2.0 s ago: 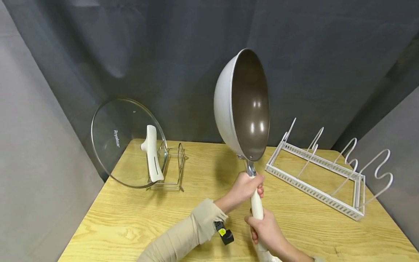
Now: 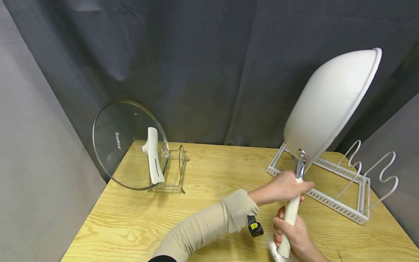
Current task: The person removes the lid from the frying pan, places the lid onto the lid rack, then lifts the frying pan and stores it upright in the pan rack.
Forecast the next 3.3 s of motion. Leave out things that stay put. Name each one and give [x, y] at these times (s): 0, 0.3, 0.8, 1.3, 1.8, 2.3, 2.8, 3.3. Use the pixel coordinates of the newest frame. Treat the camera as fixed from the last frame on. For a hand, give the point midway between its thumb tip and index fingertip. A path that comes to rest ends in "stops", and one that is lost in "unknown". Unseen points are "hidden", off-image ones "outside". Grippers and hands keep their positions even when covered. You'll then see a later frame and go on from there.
white frying pan with brown interior: [327, 106] [330, 116] [325, 129] [319, 134] [313, 140] stops
left hand: [311, 188] [313, 191] [313, 197] [312, 198] [311, 197] [313, 196] [313, 193] [308, 189]
right hand: [282, 218] [283, 221] [285, 226] [285, 226] [284, 224] [288, 221] [288, 215] [286, 215]

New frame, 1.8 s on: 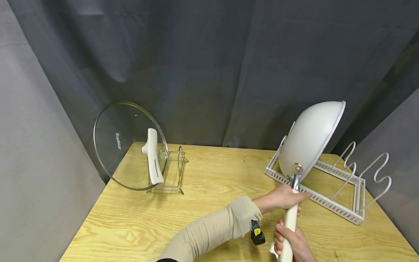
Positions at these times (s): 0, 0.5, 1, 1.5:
right hand: [281, 222] [285, 220] [285, 214] [283, 214]

